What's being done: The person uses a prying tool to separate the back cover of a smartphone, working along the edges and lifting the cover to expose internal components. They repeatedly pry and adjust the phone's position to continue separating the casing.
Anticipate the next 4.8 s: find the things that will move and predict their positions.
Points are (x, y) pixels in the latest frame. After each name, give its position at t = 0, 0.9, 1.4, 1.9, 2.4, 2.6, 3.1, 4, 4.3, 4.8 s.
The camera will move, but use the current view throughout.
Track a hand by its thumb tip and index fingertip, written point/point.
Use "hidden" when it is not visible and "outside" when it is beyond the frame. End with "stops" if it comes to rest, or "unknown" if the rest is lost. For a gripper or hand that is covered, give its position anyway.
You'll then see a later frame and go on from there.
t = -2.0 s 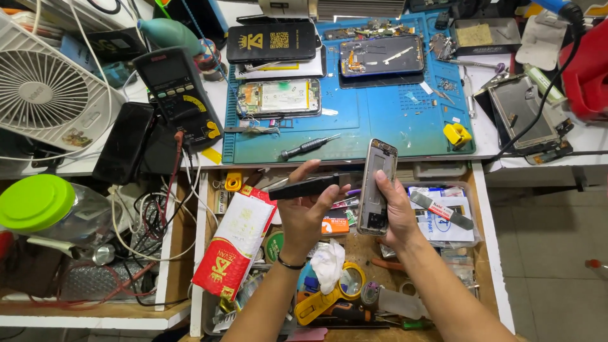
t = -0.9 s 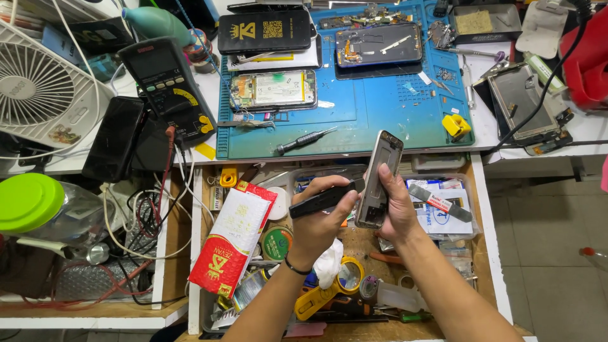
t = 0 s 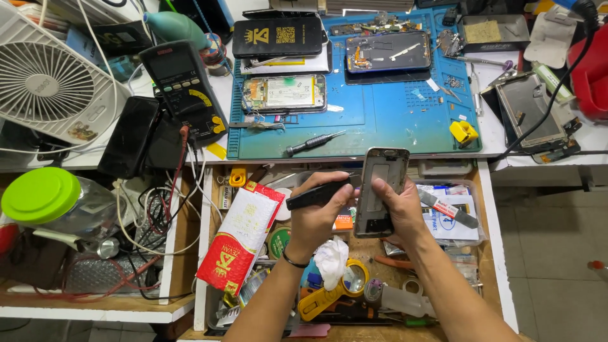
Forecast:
silver smartphone casing: (381, 192) (388, 178) (362, 211) (363, 160) (375, 186) (380, 185) (382, 185) (390, 191) (392, 190) (387, 173)
black-handled prying tool: (320, 194) (309, 192) (302, 166) (288, 171) (301, 175) (302, 177) (304, 177) (313, 184) (313, 186) (328, 194)
left hand: (355, 187)/(351, 176) (323, 176)/(331, 188) (331, 174)/(318, 183) (312, 160)/(305, 179) (323, 177)/(312, 188) (326, 178)/(316, 191) (326, 182)/(318, 190) (335, 202)/(317, 204) (337, 207)/(318, 207) (364, 193)/(344, 207)
right hand: (374, 178)/(378, 172) (391, 161)/(389, 164) (354, 208)/(348, 174) (403, 176)/(367, 157) (390, 200)/(378, 179) (409, 186)/(379, 152) (437, 197)/(402, 153) (454, 199)/(402, 155) (454, 200)/(400, 157) (386, 177)/(378, 165)

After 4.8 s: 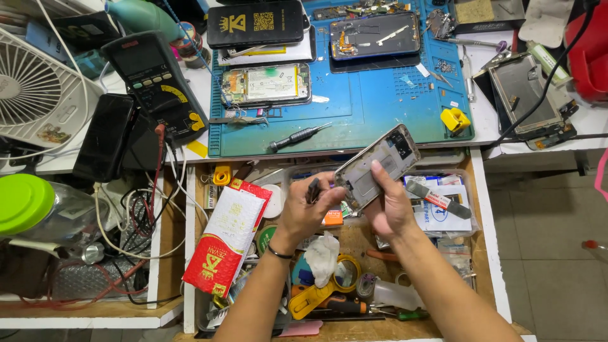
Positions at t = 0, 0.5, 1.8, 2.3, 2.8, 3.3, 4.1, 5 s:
silver smartphone casing: (376, 167) (381, 176) (382, 186) (380, 180) (375, 190) (373, 192) (365, 197) (375, 185)
black-handled prying tool: (314, 191) (298, 198) (316, 202) (315, 186) (317, 200) (318, 204) (321, 204) (314, 205)
left hand: (352, 189)/(331, 205) (332, 186)/(329, 171) (340, 185)/(342, 180) (341, 177)/(341, 170) (356, 195)/(356, 183) (355, 196)/(356, 184) (354, 194)/(354, 184) (350, 190)/(350, 181)
right hand: (376, 171)/(368, 158) (380, 169)/(367, 178) (400, 169)/(375, 182) (396, 167)/(376, 168) (388, 158)/(367, 187) (389, 166)/(366, 193) (373, 174)/(363, 217) (387, 168)/(361, 178)

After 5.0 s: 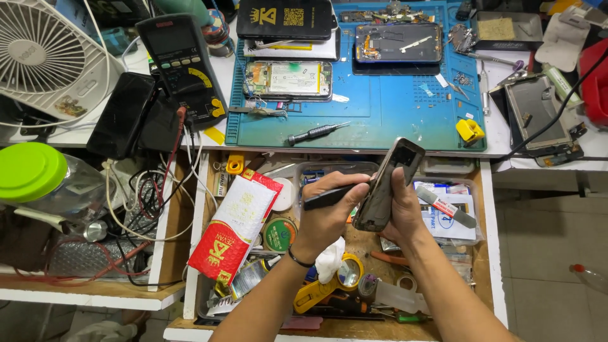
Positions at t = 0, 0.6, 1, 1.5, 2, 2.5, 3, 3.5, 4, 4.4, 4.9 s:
silver smartphone casing: (388, 184) (388, 179) (392, 181) (397, 181) (378, 196) (378, 198) (383, 194) (372, 196) (370, 194) (378, 192) (368, 198)
black-handled prying tool: (332, 197) (337, 186) (339, 195) (355, 229) (335, 196) (335, 198) (339, 215) (323, 188) (322, 183) (334, 186) (315, 172)
left hand: (368, 185)/(370, 175) (365, 189)/(366, 173) (358, 183)/(364, 175) (381, 205)/(389, 200) (360, 182)/(361, 164) (362, 185)/(363, 169) (359, 187)/(362, 180) (347, 173)/(347, 166) (345, 172)/(346, 164) (361, 179)/(356, 158) (335, 164)/(340, 154)
right hand: (400, 168)/(374, 177) (388, 163)/(382, 160) (385, 164)/(383, 160) (411, 170)/(388, 169) (387, 173)/(370, 167) (382, 175)/(376, 176) (373, 176)/(371, 180) (375, 178)/(370, 192) (369, 162)/(366, 181) (382, 157)/(374, 172) (367, 176)/(370, 171)

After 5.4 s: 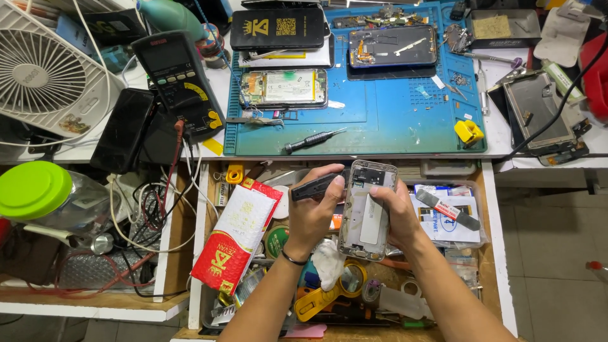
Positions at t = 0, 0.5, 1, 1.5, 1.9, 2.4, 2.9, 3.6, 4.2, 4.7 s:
silver smartphone casing: (368, 210) (368, 211) (366, 212) (368, 216) (361, 206) (382, 210) (379, 227) (385, 236) (390, 238) (392, 240)
black-handled prying tool: (317, 186) (317, 186) (314, 189) (319, 198) (310, 179) (329, 200) (320, 239) (330, 258) (353, 272) (360, 280)
left hand: (341, 177)/(341, 166) (339, 178)/(341, 167) (338, 178)/(340, 169) (348, 184)/(348, 175) (334, 174)/(335, 164) (265, 206)/(343, 161) (341, 192)/(343, 188) (341, 202)/(340, 208) (347, 205)/(340, 218) (348, 209)/(344, 220)
right hand: (365, 189)/(366, 179) (366, 192)/(364, 178) (369, 196)/(366, 179) (374, 202)/(365, 178) (356, 196)/(353, 180) (368, 197)/(359, 194) (380, 221)/(371, 218) (373, 230)/(354, 220) (387, 229)/(362, 235) (390, 229)/(360, 232)

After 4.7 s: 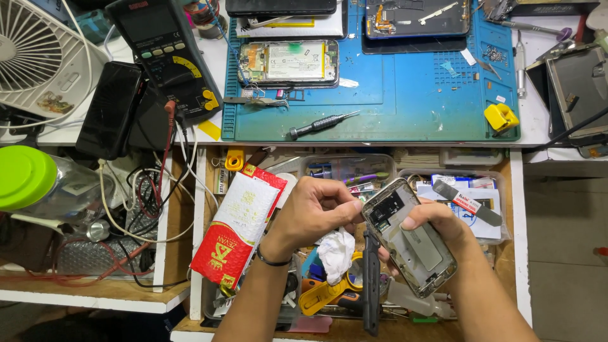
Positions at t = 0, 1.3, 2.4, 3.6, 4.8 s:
silver smartphone casing: (409, 237) (402, 236) (401, 236) (383, 190) (386, 185)
black-handled prying tool: (371, 280) (353, 278) (353, 279) (320, 187) (330, 180)
left hand: (361, 205)/(356, 217) (363, 213)/(361, 213) (358, 215)/(362, 208) (349, 168)/(352, 154) (355, 168)/(355, 148)
right hand: (407, 227)/(373, 227) (390, 235)/(372, 225) (398, 233)/(378, 221) (376, 176)/(378, 173) (381, 162)/(387, 160)

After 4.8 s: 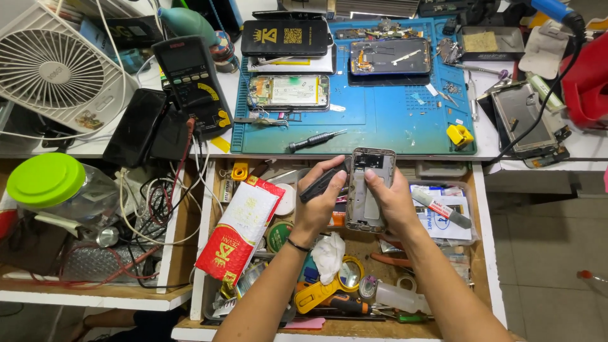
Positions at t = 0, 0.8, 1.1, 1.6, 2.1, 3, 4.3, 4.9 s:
silver smartphone casing: (370, 190) (371, 194) (362, 197) (361, 196) (363, 197) (380, 192) (393, 181) (399, 184)
black-handled prying tool: (322, 183) (324, 185) (325, 190) (327, 192) (327, 192) (316, 222) (363, 225) (370, 239)
left hand: (342, 172)/(342, 157) (345, 174)/(346, 159) (347, 179)/(349, 164) (351, 177)/(354, 162) (351, 178)/(356, 162) (338, 190)/(343, 189) (372, 205)/(375, 203) (370, 207)/(373, 202)
right hand: (365, 169)/(370, 169) (368, 165)/(371, 175) (367, 171)/(368, 172) (356, 189)/(358, 166) (361, 191)/(359, 162) (383, 187)/(372, 156) (392, 188)/(405, 148) (408, 197)/(407, 163)

